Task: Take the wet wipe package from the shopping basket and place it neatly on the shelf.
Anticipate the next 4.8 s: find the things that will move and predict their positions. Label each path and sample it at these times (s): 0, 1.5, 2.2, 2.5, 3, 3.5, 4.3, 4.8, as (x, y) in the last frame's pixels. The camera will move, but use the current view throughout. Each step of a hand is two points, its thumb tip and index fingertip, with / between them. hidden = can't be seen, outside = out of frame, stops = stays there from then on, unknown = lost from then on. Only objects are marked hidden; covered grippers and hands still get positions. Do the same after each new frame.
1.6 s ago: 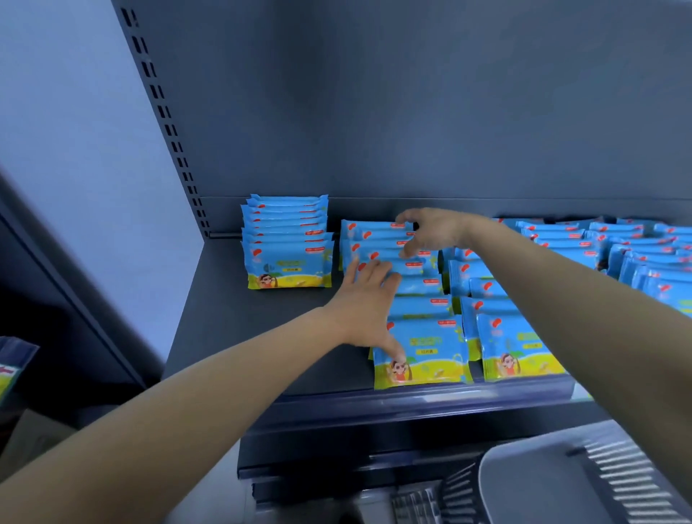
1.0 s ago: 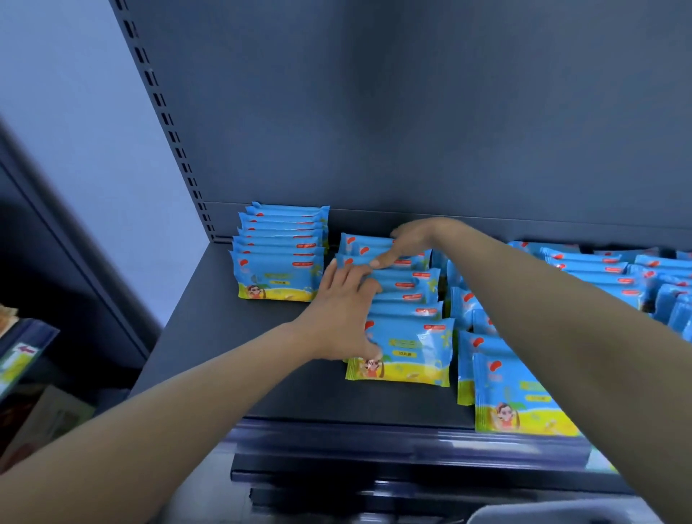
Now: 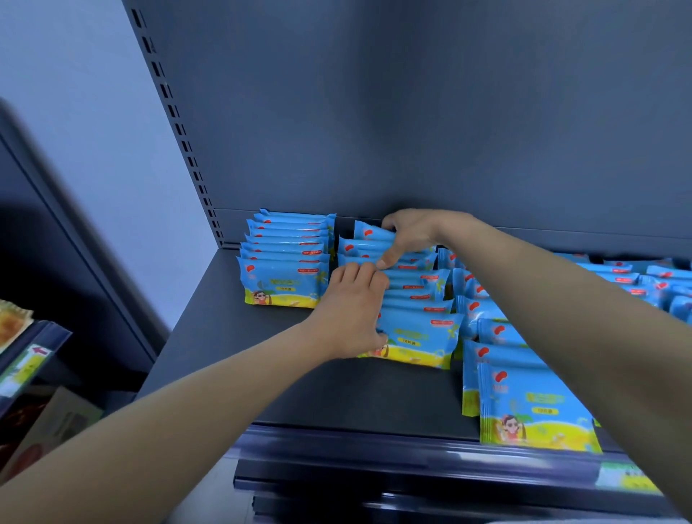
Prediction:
row of blue wet wipe packs: (398, 294) (382, 270) (385, 269) stops
blue and yellow wet wipe pack: (409, 337) (385, 302) (387, 302) (391, 301) (391, 301) (400, 300) (387, 297) (387, 296)
left hand: (389, 332)/(384, 283) (375, 309)/(368, 245) (378, 309)/(367, 237) (384, 308)/(369, 235) (388, 301)/(355, 238) (393, 296)/(372, 232) (388, 297)/(375, 258) (382, 298)/(379, 261)
right hand: (377, 269)/(385, 245) (415, 232)/(404, 227) (426, 221)/(419, 221) (428, 225)/(426, 224) (409, 245)/(426, 247) (408, 242)/(419, 249) (419, 251)/(431, 253) (413, 272)/(415, 270)

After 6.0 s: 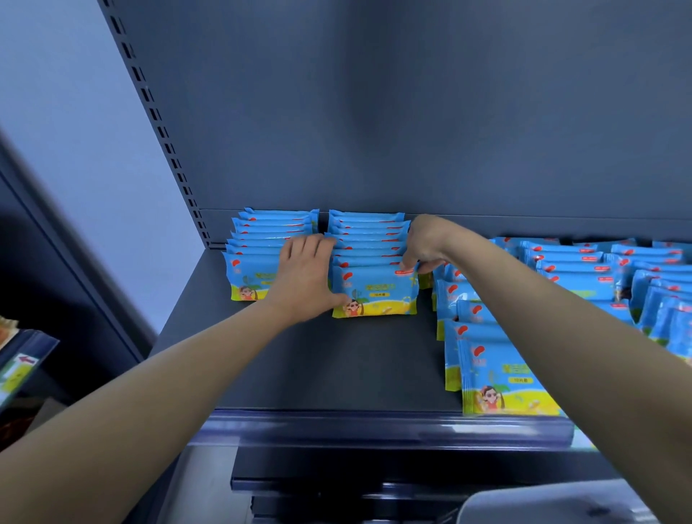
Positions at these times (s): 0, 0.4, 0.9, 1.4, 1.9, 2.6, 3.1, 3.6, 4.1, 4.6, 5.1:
row of blue wet wipe packs: (476, 322) (476, 322) (476, 322) (476, 322) (476, 322) (493, 306) (495, 301) (494, 298) (482, 261) (480, 260) (476, 259)
blue and yellow wet wipe pack: (505, 378) (505, 378) (505, 378) (505, 378) (505, 378) (508, 353) (506, 343) (505, 340) (490, 291) stops
left hand: (353, 295)/(334, 239) (356, 288)/(332, 233) (362, 296)/(338, 228) (366, 295)/(340, 231) (455, 314)/(448, 253) (496, 354)/(475, 286) (494, 345)/(479, 278) (492, 341)/(478, 279) (463, 299)/(456, 257) (478, 296)/(458, 225) (476, 292)/(470, 230)
right hand: (399, 265)/(406, 255) (400, 248)/(407, 245) (392, 236)/(401, 240) (424, 215)/(421, 222) (463, 252)/(460, 231) (470, 283)/(462, 268) (474, 287)/(467, 281) (468, 279)/(462, 259) (465, 241)/(454, 212) (485, 219)/(477, 216) (506, 209)/(494, 217)

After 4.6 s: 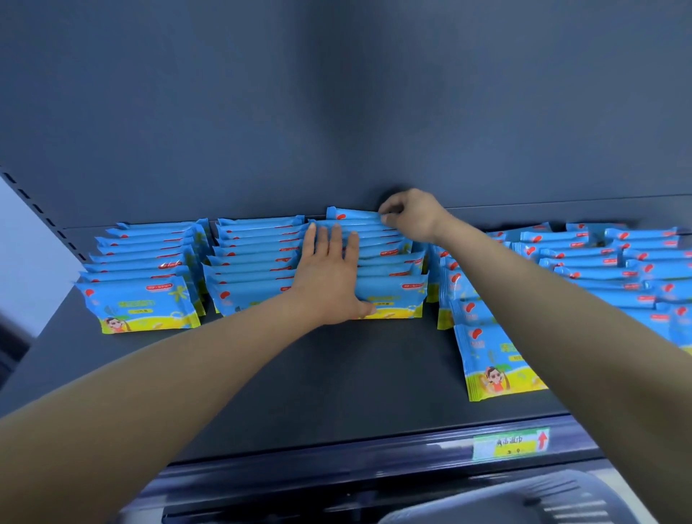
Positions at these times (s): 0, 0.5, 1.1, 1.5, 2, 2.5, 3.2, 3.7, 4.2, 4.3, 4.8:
row of blue wet wipe packs: (373, 265) (368, 263) (371, 266) (365, 267) (363, 268) (365, 268) (364, 272) (361, 274) stops
blue and yellow wet wipe pack: (384, 298) (383, 296) (385, 299) (380, 299) (378, 299) (379, 300) (379, 300) (378, 302) (376, 299) (377, 299) (370, 301)
left hand: (377, 303)/(354, 226) (375, 299)/(367, 231) (370, 306)/(354, 233) (366, 301)/(347, 234) (365, 302)/(343, 234) (366, 302)/(346, 233) (365, 303)/(342, 239) (349, 321)/(344, 275) (352, 320)/(347, 280) (356, 317)/(348, 268) (358, 307)/(331, 237)
right hand: (386, 217)/(382, 213) (408, 204)/(399, 213) (389, 233)/(397, 233) (397, 229)/(393, 230) (378, 228)/(390, 233) (392, 248)/(392, 238) (397, 263)/(406, 256) (409, 256)/(405, 254) (417, 255)/(412, 252) (413, 242)/(417, 246) (396, 230)/(397, 236)

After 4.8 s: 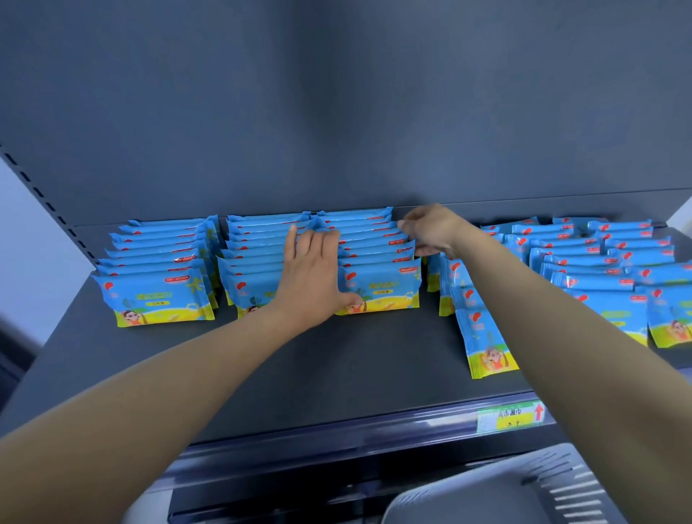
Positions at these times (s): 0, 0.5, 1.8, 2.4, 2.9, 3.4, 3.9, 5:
row of blue wet wipe packs: (368, 259) (367, 259) (360, 264) (349, 254) stops
blue and yellow wet wipe pack: (378, 287) (379, 287) (376, 292) (374, 292) (360, 304) (214, 303) (159, 311) (153, 307)
left hand: (367, 294)/(339, 229) (361, 293)/(342, 243) (309, 300)/(295, 247) (268, 301)/(244, 246) (273, 298)/(255, 246) (117, 303)/(115, 250) (149, 333)/(87, 270) (171, 316)/(119, 241)
right hand: (399, 223)/(399, 229) (400, 231)/(398, 232) (377, 270)/(377, 249) (384, 283)/(380, 257) (375, 297)/(365, 286) (225, 298)/(218, 280) (170, 294)/(170, 254) (238, 282)/(257, 238)

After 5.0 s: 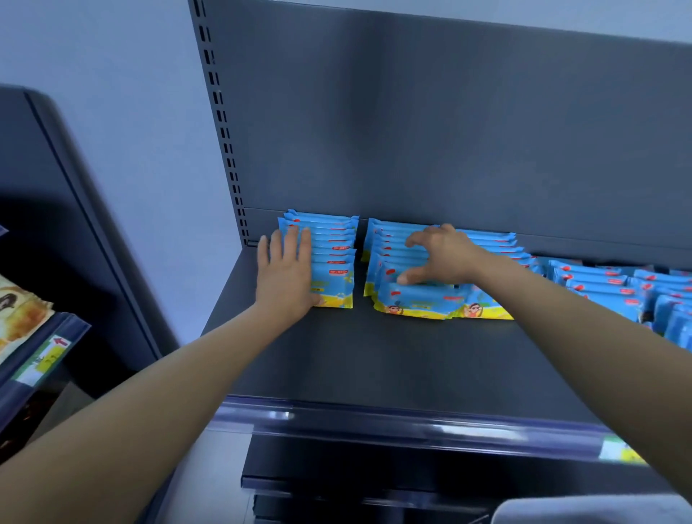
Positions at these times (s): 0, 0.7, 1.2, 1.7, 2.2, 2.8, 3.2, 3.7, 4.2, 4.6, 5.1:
blue and yellow wet wipe pack: (319, 285) (304, 284) stops
blue and yellow wet wipe pack: (418, 299) (419, 339) (418, 295) (417, 293) (413, 293) stops
left hand: (325, 295)/(302, 226) (398, 359)/(401, 310) (401, 274)/(390, 272) (422, 294)/(414, 248) (421, 290)/(411, 245) (411, 294)/(405, 239) (408, 292)/(404, 239) (410, 294)/(402, 239) (418, 290)/(420, 259) (420, 291)/(419, 256) (448, 289)/(445, 253)
right hand: (395, 276)/(406, 242) (424, 276)/(420, 246) (441, 260)/(443, 245) (477, 288)/(474, 240) (479, 291)/(474, 247) (452, 242)/(438, 237) (448, 236)/(436, 237) (446, 254)/(440, 253) (452, 251)/(441, 253) (466, 245)/(457, 245) (494, 293)/(493, 256)

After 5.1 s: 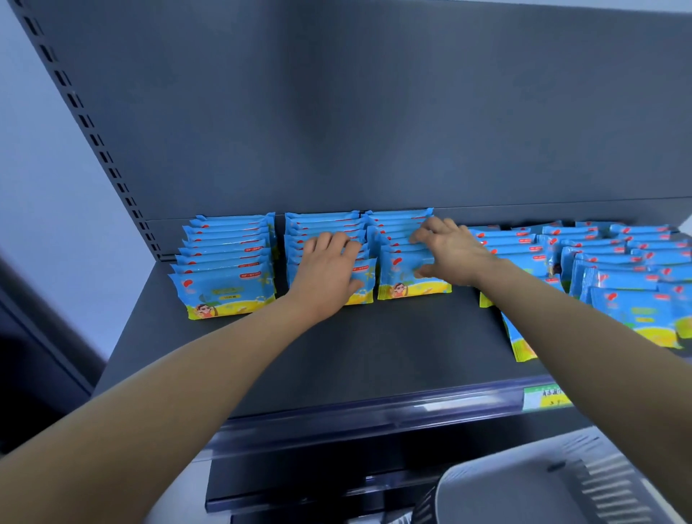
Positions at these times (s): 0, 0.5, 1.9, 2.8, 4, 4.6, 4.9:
row of blue wet wipe packs: (519, 265) (519, 265) (526, 294) (591, 311) (593, 270) (581, 266) (590, 267)
left hand: (364, 274)/(358, 239) (402, 276)/(391, 236) (420, 272)/(416, 239) (548, 344)/(536, 293) (527, 295)/(507, 251) (527, 302)/(502, 231) (533, 301)/(508, 227)
right hand: (413, 271)/(409, 234) (423, 269)/(435, 228) (459, 265)/(461, 225) (598, 333)/(596, 282) (516, 243)/(503, 222) (489, 234)/(506, 248) (492, 234)/(505, 253)

